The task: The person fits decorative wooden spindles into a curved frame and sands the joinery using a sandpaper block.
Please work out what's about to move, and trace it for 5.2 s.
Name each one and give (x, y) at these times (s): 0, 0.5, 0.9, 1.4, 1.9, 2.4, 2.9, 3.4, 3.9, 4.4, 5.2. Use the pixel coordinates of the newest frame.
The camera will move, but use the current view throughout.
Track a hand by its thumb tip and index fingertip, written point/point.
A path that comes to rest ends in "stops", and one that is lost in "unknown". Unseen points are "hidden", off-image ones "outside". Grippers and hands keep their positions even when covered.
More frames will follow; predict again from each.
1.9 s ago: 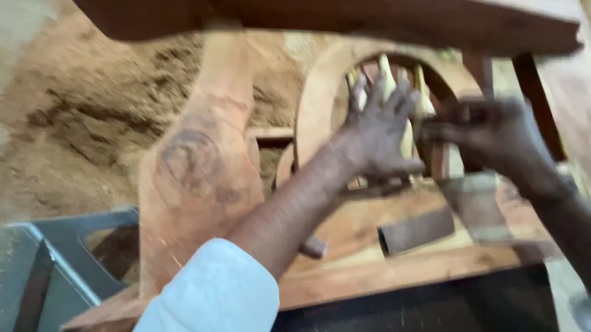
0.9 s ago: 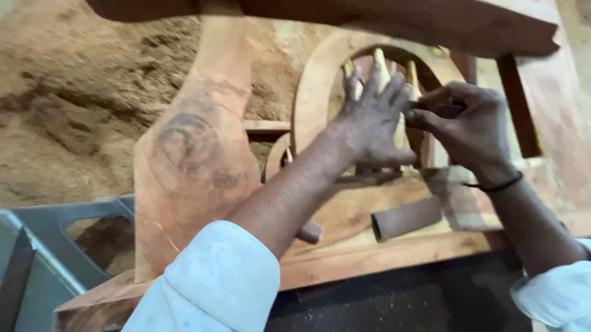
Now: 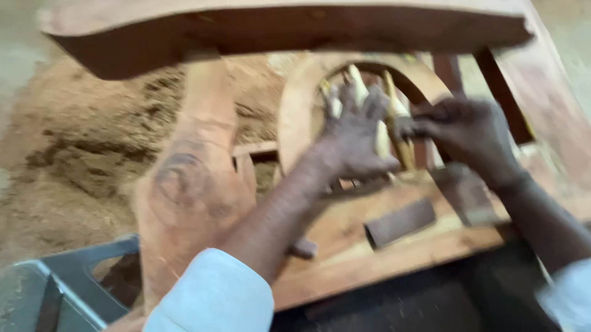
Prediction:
folded brown sandpaper piece: (406, 127) (414, 153) (414, 128) (418, 149) (405, 102) (409, 103) (412, 119) (392, 89) (459, 134) (459, 132) (442, 97)
left hand: (397, 168)/(382, 92) (398, 170)/(381, 93) (397, 172)/(388, 94) (397, 167)/(383, 94) (397, 174)/(387, 98) (406, 183)/(390, 99) (396, 177)/(388, 94) (390, 178)/(379, 96) (396, 173)/(381, 95) (400, 170)/(394, 100) (418, 163)/(394, 105)
right hand: (412, 125)/(418, 111) (417, 154)/(427, 139) (415, 126)/(425, 112) (417, 150)/(426, 138) (401, 102)/(417, 97) (399, 104)/(406, 98) (408, 115)/(420, 116) (386, 86)/(399, 96) (466, 130)/(471, 121) (466, 132)/(469, 121) (448, 97)/(450, 87)

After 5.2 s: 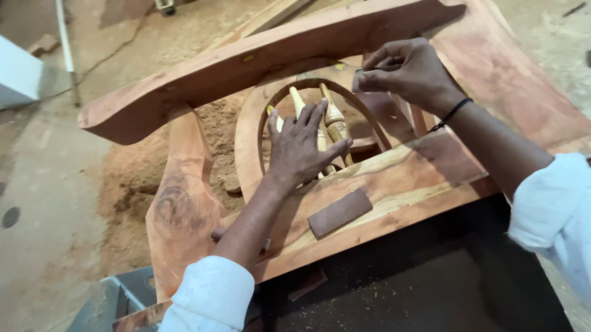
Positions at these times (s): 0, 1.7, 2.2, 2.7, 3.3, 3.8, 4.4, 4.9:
folded brown sandpaper piece: (362, 80) hidden (347, 130) (349, 120) (353, 109) hidden hidden hidden
narrow folded brown sandpaper piece: (307, 284) (307, 284) (307, 284) (307, 284) (346, 292) (381, 176) stops
left hand: (351, 145)/(323, 100) (333, 142)/(342, 132) (332, 144)/(343, 130) (330, 130)/(351, 113) (322, 119)/(356, 101) (322, 126)/(344, 103) (309, 151)/(341, 128) (309, 134)/(345, 110)
right hand: (363, 79)/(369, 69) (364, 80)/(366, 84) unknown

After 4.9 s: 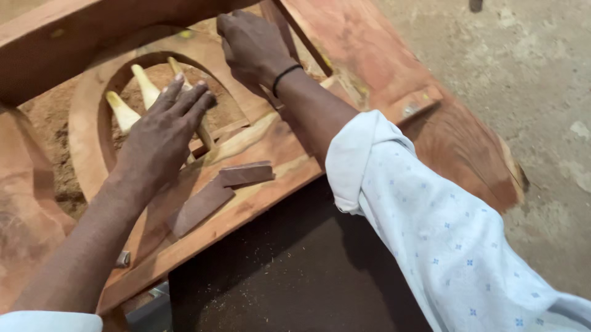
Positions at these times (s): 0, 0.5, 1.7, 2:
left hand: (172, 131)/(212, 97) (168, 133)/(218, 102) (189, 134)/(213, 106) (188, 133)/(211, 105)
right hand: (226, 35)/(228, 36) (228, 30)/(232, 28) (486, 127)/(506, 99) (499, 148)/(510, 123)

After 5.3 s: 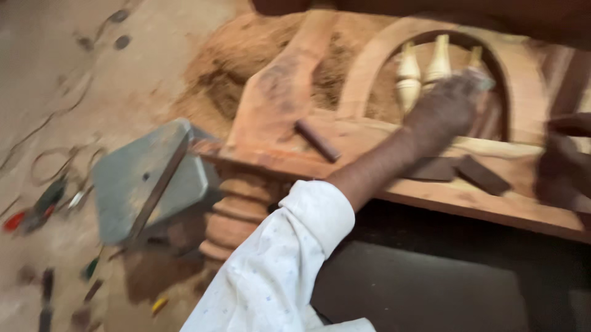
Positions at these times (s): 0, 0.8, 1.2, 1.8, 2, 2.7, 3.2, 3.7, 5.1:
left hand: (465, 114)/(480, 93) (469, 89)/(484, 66) (467, 87)/(468, 80) (460, 100)/(452, 97) (458, 92)/(453, 89) (456, 96)/(444, 94) (455, 81)/(444, 81) (463, 94)/(449, 93) (479, 86)/(470, 80)

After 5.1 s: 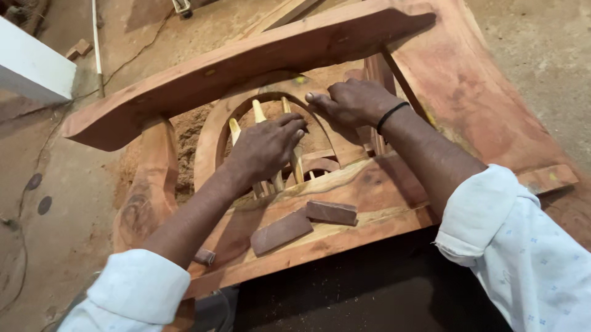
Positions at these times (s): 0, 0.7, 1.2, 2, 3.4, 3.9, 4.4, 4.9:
folded brown sandpaper piece: (301, 129) hidden hidden hidden hidden hidden (309, 138) (301, 121)
left hand: (302, 138)/(301, 130) (308, 144)/(313, 132) (310, 144)/(315, 132) (307, 142)/(312, 130) (310, 142)/(314, 131) (306, 144)/(307, 124) (302, 161)/(317, 140) (297, 134)/(303, 121)
right hand: (311, 98)/(340, 114) (455, 112)/(496, 46) (424, 95)/(483, 20) (448, 117)/(489, 40) (409, 70)/(409, 26) (395, 76)/(413, 32) (307, 80)/(316, 52) (300, 84)/(318, 74)

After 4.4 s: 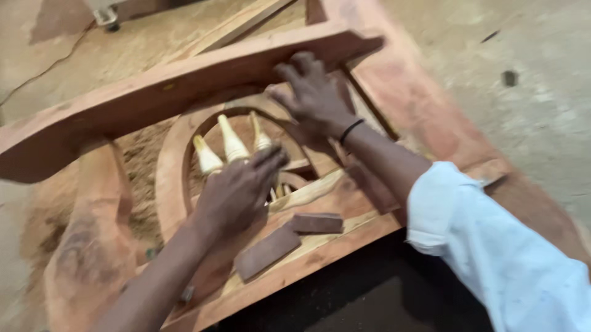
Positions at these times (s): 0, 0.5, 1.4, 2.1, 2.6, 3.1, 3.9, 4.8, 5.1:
folded brown sandpaper piece: (277, 155) (267, 137) (271, 145) (267, 147) (258, 124) (267, 141) (249, 165) (265, 146) (268, 145)
left hand: (271, 178)/(284, 156) (265, 151)/(268, 137) (262, 172)/(260, 134) (269, 171)/(263, 141) (264, 141)/(255, 126) (273, 149)/(263, 134) (226, 151)/(241, 169) (265, 173)/(263, 143) (266, 176)/(266, 146)
right hand: (270, 96)/(277, 69) (264, 100)/(278, 90) (267, 100)/(281, 91) (261, 99)/(276, 89) (263, 105)/(273, 90) (267, 104)/(275, 93) (269, 100)/(288, 104) (271, 110)/(280, 106) (277, 116)/(270, 98)

